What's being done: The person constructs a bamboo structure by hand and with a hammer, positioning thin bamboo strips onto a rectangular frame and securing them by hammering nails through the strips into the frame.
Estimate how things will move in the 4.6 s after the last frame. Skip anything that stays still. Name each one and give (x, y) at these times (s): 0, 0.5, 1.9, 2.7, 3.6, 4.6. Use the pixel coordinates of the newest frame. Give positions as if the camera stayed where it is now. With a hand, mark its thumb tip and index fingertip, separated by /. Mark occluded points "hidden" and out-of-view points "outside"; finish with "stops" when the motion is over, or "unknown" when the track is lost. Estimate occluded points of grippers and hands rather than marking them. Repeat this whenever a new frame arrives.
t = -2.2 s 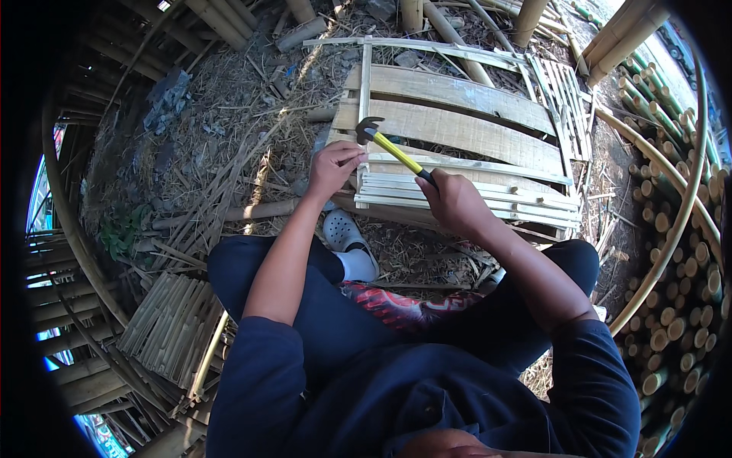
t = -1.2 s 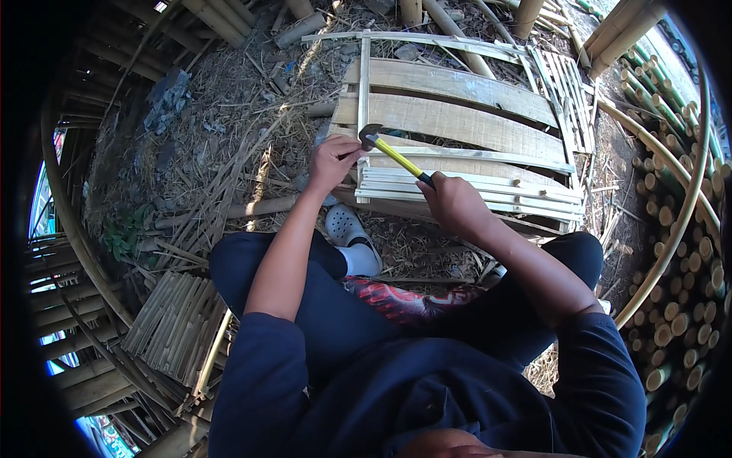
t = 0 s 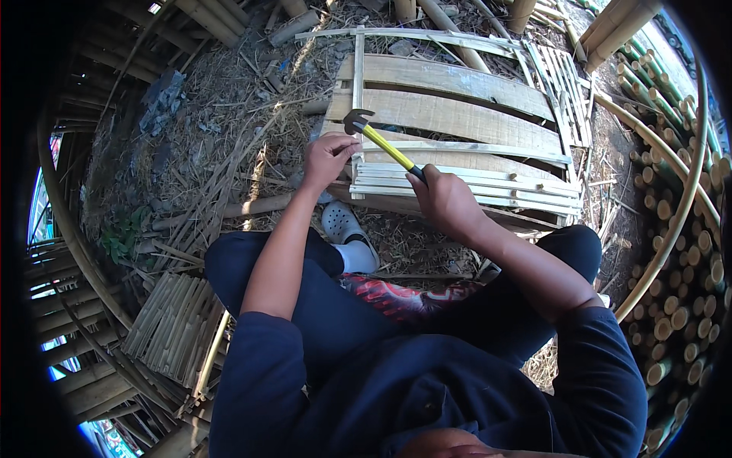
claw hammer with yellow and black handle: (391, 150) (395, 152) (388, 148) (393, 145) (392, 143) (418, 128)
thin pale bamboo strip: (463, 147) (464, 147) (465, 146) (468, 146) (468, 149) (492, 152)
right hand: (410, 180)/(428, 187) (414, 179)/(431, 186) (410, 177)/(428, 182) (411, 178)/(429, 186) (411, 172)/(429, 181) (447, 153)/(442, 147)

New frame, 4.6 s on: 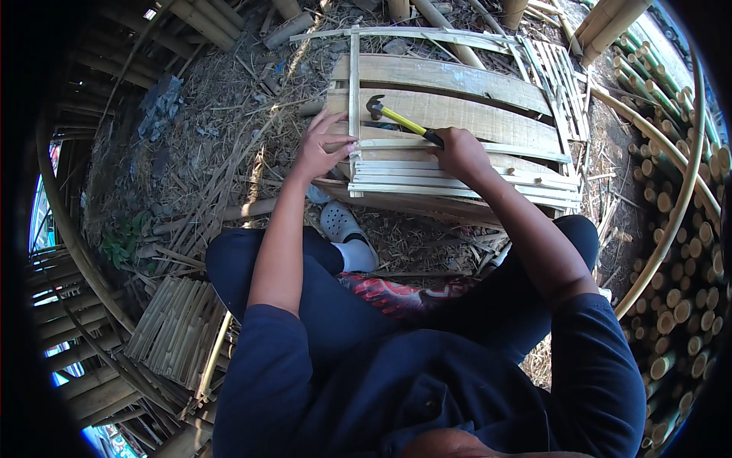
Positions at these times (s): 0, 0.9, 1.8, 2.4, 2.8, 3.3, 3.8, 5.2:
claw hammer with yellow and black handle: (412, 126) (406, 123) (397, 136) (407, 116) (414, 110) (395, 140) (398, 136) (414, 111)
thin pale bamboo strip: (486, 148) (490, 148) (468, 147) (485, 148) (500, 150) (470, 148) (475, 149) (490, 148)
left hand: (352, 147)/(354, 138) (422, 171)/(409, 139) (419, 168)/(406, 142) (427, 164)/(416, 135) (459, 181)/(447, 144) (467, 191)/(449, 137) (465, 187)/(449, 138) (433, 146)/(429, 148)
right hand: (441, 150)/(437, 144) (426, 142)/(433, 141) (418, 159)/(433, 163) (426, 140)/(440, 149) (434, 133)/(452, 147) (422, 162)/(435, 159) (422, 157)/(434, 154) (433, 137)/(448, 149)

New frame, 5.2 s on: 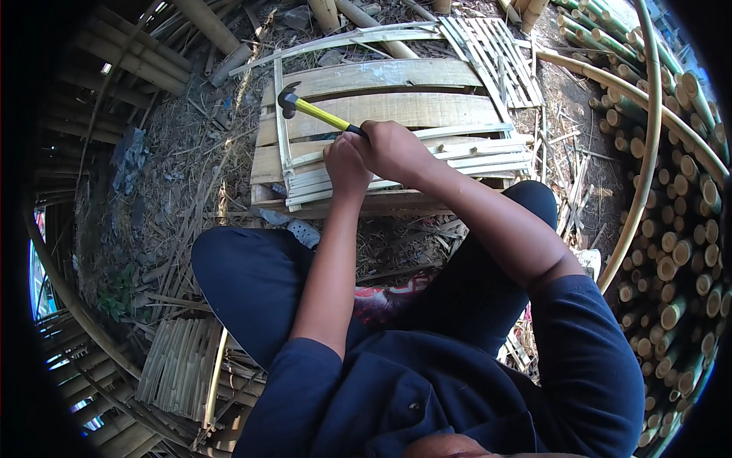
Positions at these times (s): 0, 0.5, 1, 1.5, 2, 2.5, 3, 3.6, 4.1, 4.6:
claw hammer with yellow and black handle: (328, 118) (328, 119) (326, 138) (320, 158) (366, 86) (368, 86) (359, 91) (358, 97) stops
thin pale bamboo strip: (423, 134) (425, 133) (413, 136) (395, 140) (391, 140) (392, 142) (387, 145) (376, 142) stops
left hand: (366, 145)/(362, 149) (375, 147)/(368, 152) (387, 161)/(375, 143) (385, 162)/(369, 138) (412, 180)/(377, 135) (404, 188)/(374, 139) (407, 187)/(377, 150) (403, 185)/(378, 151) stops
right hand: (350, 137)/(372, 145) (350, 138)/(372, 146) (348, 153)/(369, 156) (341, 175)/(358, 168) (379, 107)/(399, 122) (382, 108)/(402, 123) (372, 109)/(393, 127) (372, 116)/(391, 131) stops

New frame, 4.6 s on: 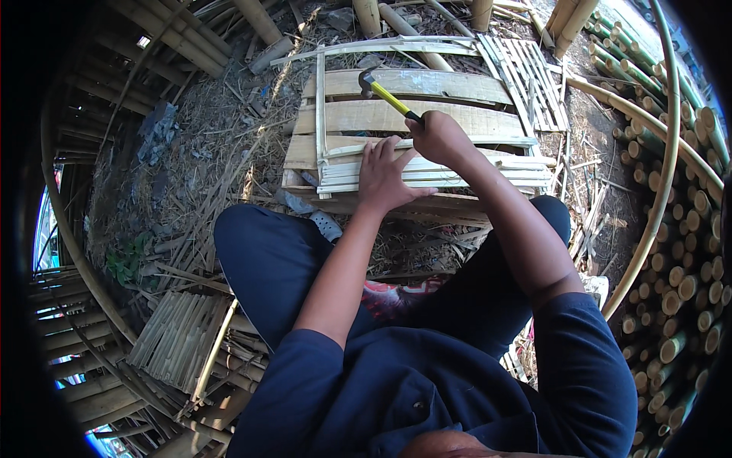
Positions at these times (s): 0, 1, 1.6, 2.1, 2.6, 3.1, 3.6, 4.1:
claw hammer with yellow and black handle: (395, 103) (391, 106) (369, 125) (361, 148) (358, 142) (347, 152) (362, 125) (380, 112)
thin pale bamboo strip: (409, 143) (466, 139) (448, 140) (430, 143) (427, 142) (434, 141) (426, 140) (423, 141)
left hand: (430, 189)/(414, 150) (431, 188)/(406, 141) (434, 191)/(402, 140) (418, 174)/(405, 138) (411, 165)/(407, 138) (446, 185)/(415, 138) (437, 179)/(404, 135) (434, 182)/(410, 139)
right hand: (407, 122)/(424, 139) (404, 126)/(421, 141) (391, 143)/(407, 150) (379, 167)/(392, 168) (376, 173)/(387, 173) (358, 173)/(373, 162) (365, 181)/(383, 160) (390, 140)/(414, 154)

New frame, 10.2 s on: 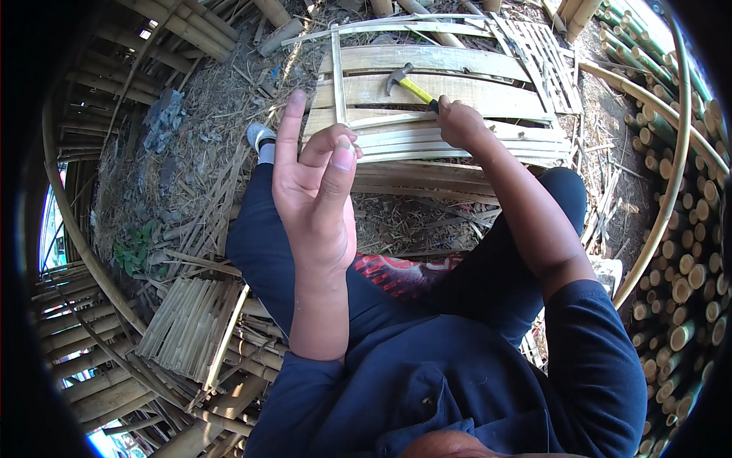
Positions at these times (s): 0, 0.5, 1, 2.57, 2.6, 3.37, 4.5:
clear plastic bag: hidden hidden hidden (363, 220) (360, 225) (367, 205) (391, 193)
left hand: (346, 150)/(302, 100) (353, 157)/(302, 101) (266, 109)/(257, 91) (349, 180)/(354, 161) (348, 178)/(353, 163) (285, 354)/(290, 326) outside
right hand: (447, 120)/(447, 112) (446, 121)/(447, 111) (449, 123)/(448, 112) (374, 181)/(365, 174) (372, 181)/(363, 176) (385, 158)/(379, 156) (391, 148)/(386, 144)

